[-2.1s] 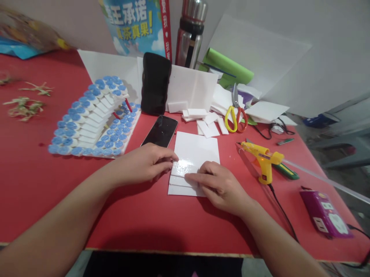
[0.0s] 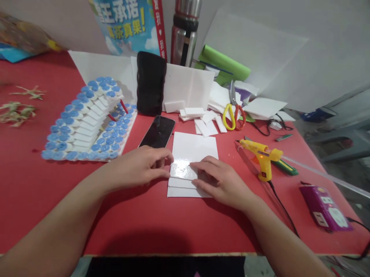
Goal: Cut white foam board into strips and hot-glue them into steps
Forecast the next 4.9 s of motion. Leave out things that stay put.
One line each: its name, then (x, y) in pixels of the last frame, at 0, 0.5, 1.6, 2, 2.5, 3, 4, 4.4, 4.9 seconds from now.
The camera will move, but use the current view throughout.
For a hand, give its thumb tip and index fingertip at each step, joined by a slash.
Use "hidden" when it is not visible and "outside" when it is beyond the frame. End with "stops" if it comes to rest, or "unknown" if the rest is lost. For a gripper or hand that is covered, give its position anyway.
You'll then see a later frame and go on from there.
yellow hot glue gun: (262, 155) (262, 155) (262, 155) (262, 155) (261, 152) (270, 149) (242, 134) (252, 130) (238, 146)
white foam strip: hidden hidden hidden (203, 122) (192, 135) (178, 127) (201, 157) (185, 132) (189, 135)
left hand: (173, 171)/(172, 168) (175, 172)/(173, 167) (199, 125)/(208, 131) (205, 123)/(210, 117) (190, 140)/(193, 132) (179, 140)/(189, 129) (206, 152)/(203, 152) (184, 132)/(190, 131) (189, 134)/(193, 136)
right hand: (195, 180)/(190, 168) (196, 178)/(191, 167) (216, 158)/(206, 155) (229, 157)/(224, 164) (259, 160)/(258, 159) (255, 151)/(248, 154) (217, 140)/(220, 151) (237, 129)/(230, 146) (222, 146)/(219, 166)

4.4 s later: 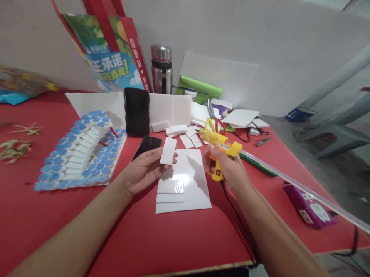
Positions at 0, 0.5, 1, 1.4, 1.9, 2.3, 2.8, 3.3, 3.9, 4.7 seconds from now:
yellow hot glue gun: (219, 144) (207, 159) (209, 157) (208, 158) (205, 161) (203, 164) (199, 168) (194, 171) (214, 155) (210, 159)
right hand: (208, 144)/(207, 159) (195, 160)/(198, 179) (197, 161)/(198, 178) (196, 162)/(199, 181) (191, 165)/(197, 186) (188, 168)/(192, 189) (183, 174)/(195, 197) (180, 178)/(192, 196) (202, 158)/(202, 180) (196, 163)/(204, 185)

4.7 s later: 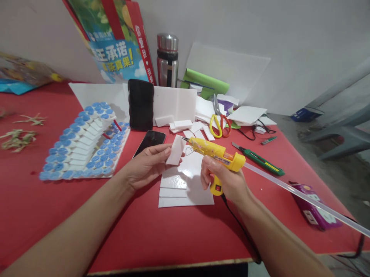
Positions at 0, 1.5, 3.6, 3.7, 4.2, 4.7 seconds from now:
yellow hot glue gun: (218, 154) (206, 164) (247, 158) stops
white foam strip: (176, 150) (172, 145) (173, 145) (178, 146) (184, 165) (186, 164)
left hand: (174, 150)/(180, 147) (171, 146)/(175, 142) (168, 146)/(171, 140) (176, 151)/(177, 145) (182, 172)/(193, 151) (181, 167)/(189, 144)
right hand: (203, 158)/(209, 181) (191, 170)/(195, 189) (235, 159)/(235, 156) (236, 162)/(238, 160) (231, 195)/(230, 173) (198, 173)/(196, 165)

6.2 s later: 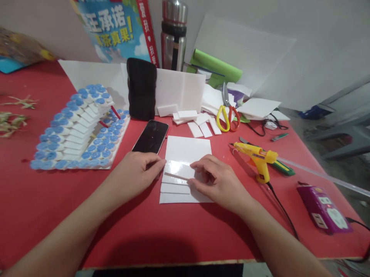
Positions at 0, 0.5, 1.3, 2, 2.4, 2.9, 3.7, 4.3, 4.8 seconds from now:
left hand: (169, 160)/(157, 177) (168, 162)/(160, 176) (169, 164)/(162, 176) (169, 165)/(162, 175) (171, 167)/(163, 174) (170, 167)/(162, 174) (169, 162)/(156, 179) (170, 170)/(160, 180) (173, 169)/(160, 178)
right hand: (191, 179)/(191, 169) (189, 179)/(189, 170) (188, 179)/(188, 169) (189, 178)/(188, 169) (189, 179)/(188, 169) (190, 174)/(189, 168) (196, 168)/(198, 173) (188, 173)/(197, 183) (187, 174)/(196, 183)

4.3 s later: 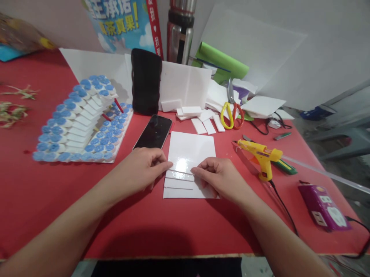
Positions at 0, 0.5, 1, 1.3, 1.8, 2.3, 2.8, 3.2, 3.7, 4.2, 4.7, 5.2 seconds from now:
white foam strip: (182, 166) (183, 166) (183, 166) (181, 167) (182, 168) (188, 172) (186, 171) (186, 170) (183, 171) (183, 171) (187, 169) (194, 167)
left hand: (174, 165)/(164, 174) (177, 164)/(164, 173) (175, 162)/(163, 172) (173, 161)/(168, 167) (172, 162)/(168, 168) (179, 161)/(172, 176) (176, 161)/(174, 167) (176, 165)/(170, 172) (174, 171)/(171, 176) (175, 169)/(172, 175) (176, 172)/(172, 175) (183, 172)/(173, 173)
right hand: (192, 169)/(200, 179) (190, 169)/(199, 178) (191, 169)/(199, 178) (193, 169)/(199, 177) (193, 171)/(198, 177) (201, 170)/(207, 177) (199, 174)/(205, 177) (199, 177)/(198, 164) (196, 177)/(191, 163) (194, 176)/(191, 165) stops

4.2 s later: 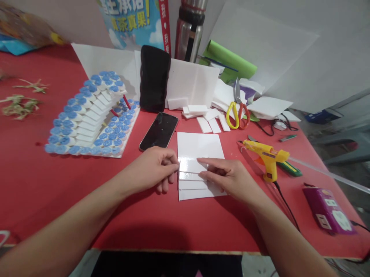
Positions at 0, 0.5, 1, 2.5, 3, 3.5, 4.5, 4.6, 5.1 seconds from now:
white foam strip: (193, 166) (196, 165) (202, 164) stops
white foam base board with steps: (201, 163) (201, 163) (201, 163) (201, 163) (199, 164) (207, 167) stops
left hand: (181, 165)/(178, 171) (183, 169)/(178, 172) (190, 169)/(178, 170) (183, 161)/(170, 172) (179, 155)/(163, 168) (200, 109)/(195, 105) (232, 127)/(218, 123) (231, 124)/(218, 123) (229, 127)/(219, 116)
right hand: (200, 173)/(196, 162) (200, 172)/(195, 161) (201, 171)/(195, 160) (228, 152)/(231, 167) (218, 156)/(236, 173) (216, 156)/(234, 172) (268, 168)/(275, 174) (263, 164)/(269, 167) (257, 157)/(260, 164)

